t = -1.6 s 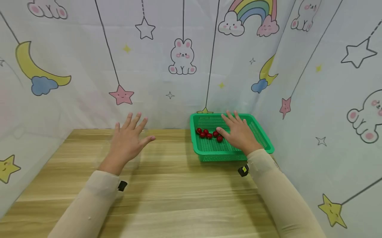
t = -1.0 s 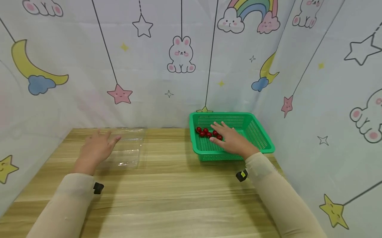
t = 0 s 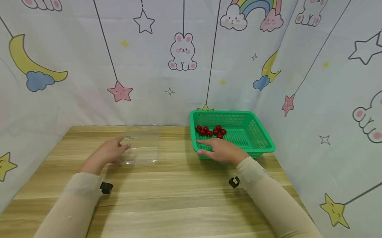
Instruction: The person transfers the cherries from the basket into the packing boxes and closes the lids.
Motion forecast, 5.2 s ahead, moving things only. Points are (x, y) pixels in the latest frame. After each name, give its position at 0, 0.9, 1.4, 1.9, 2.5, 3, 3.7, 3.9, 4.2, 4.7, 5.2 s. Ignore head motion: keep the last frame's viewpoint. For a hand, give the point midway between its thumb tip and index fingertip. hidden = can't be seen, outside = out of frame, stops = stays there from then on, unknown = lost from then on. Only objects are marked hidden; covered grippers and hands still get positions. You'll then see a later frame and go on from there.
clear plastic clamshell box: (141, 147) (161, 147) (162, 148) stops
red cherry: (223, 132) (223, 132) (223, 132) (223, 132) (223, 132) (221, 133) (212, 118) (200, 118) (176, 134) (158, 150) (155, 153)
left hand: (125, 140) (146, 139) (152, 149) (154, 148) stops
right hand: (194, 146) (193, 147) (204, 128) (214, 125) (215, 132) (216, 134) (206, 116) (194, 119) (172, 135) (155, 152) (152, 155)

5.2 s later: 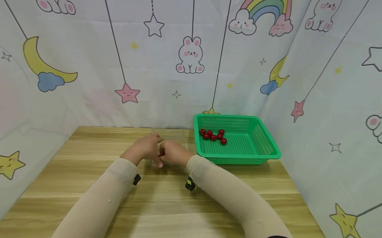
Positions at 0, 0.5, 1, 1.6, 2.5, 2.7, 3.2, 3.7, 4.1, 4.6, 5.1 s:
red cherry: (224, 141) (224, 141) (224, 141) (224, 141) (224, 141) (222, 137) (205, 122) (192, 127) (173, 142) (166, 153) (167, 156)
right hand: (157, 157) (180, 138) (214, 129) (218, 135) (220, 141) (219, 134) (201, 127) (191, 131) (169, 144) (164, 154) (168, 145)

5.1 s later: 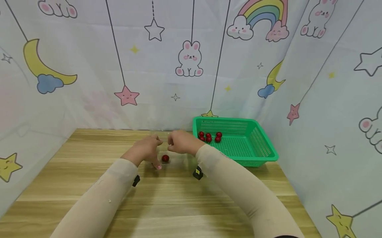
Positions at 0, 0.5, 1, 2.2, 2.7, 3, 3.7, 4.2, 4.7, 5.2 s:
red cherry: (218, 139) (218, 139) (218, 139) (218, 140) (214, 123) (197, 126) (170, 153) (160, 157) stops
right hand: (167, 147) (197, 126) (211, 131) (213, 140) (208, 127) (192, 127) (167, 156) (161, 159) (177, 138) (201, 127)

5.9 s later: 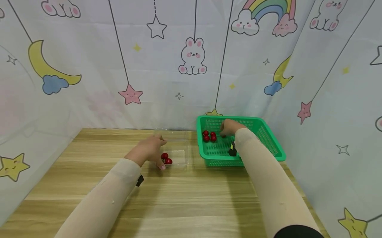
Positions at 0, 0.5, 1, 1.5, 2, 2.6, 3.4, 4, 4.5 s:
red cherry: (223, 135) (222, 137) (223, 136) (217, 127) (194, 128) (175, 154) (168, 158) stops
right hand: (216, 133) (216, 139) (219, 137) (215, 130) (190, 131) (172, 154) (166, 156) (185, 131) (210, 128)

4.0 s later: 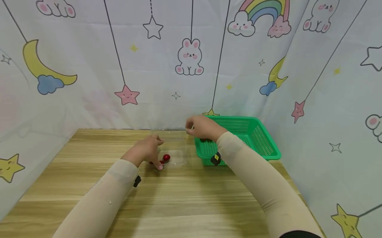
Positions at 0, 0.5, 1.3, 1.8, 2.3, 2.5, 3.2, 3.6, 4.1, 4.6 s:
red cherry: (211, 139) (211, 139) (212, 140) (212, 140) (214, 134) (214, 130) (184, 131) (172, 147) (165, 156) (164, 154)
right hand: (183, 131) (207, 128) (206, 138) (206, 142) (208, 135) (208, 131) (181, 133) (169, 147) (166, 157) (164, 157)

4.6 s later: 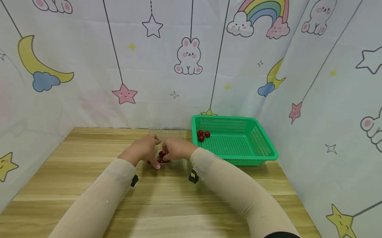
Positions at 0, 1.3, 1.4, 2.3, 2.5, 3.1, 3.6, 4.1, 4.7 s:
red cherry: (207, 134) (207, 134) (207, 134) (208, 135) (208, 136) (207, 131) (197, 121) (174, 141) (165, 155)
right hand: (162, 156) (201, 128) (202, 128) (202, 137) (203, 139) (203, 132) (193, 124) (171, 143) (161, 157)

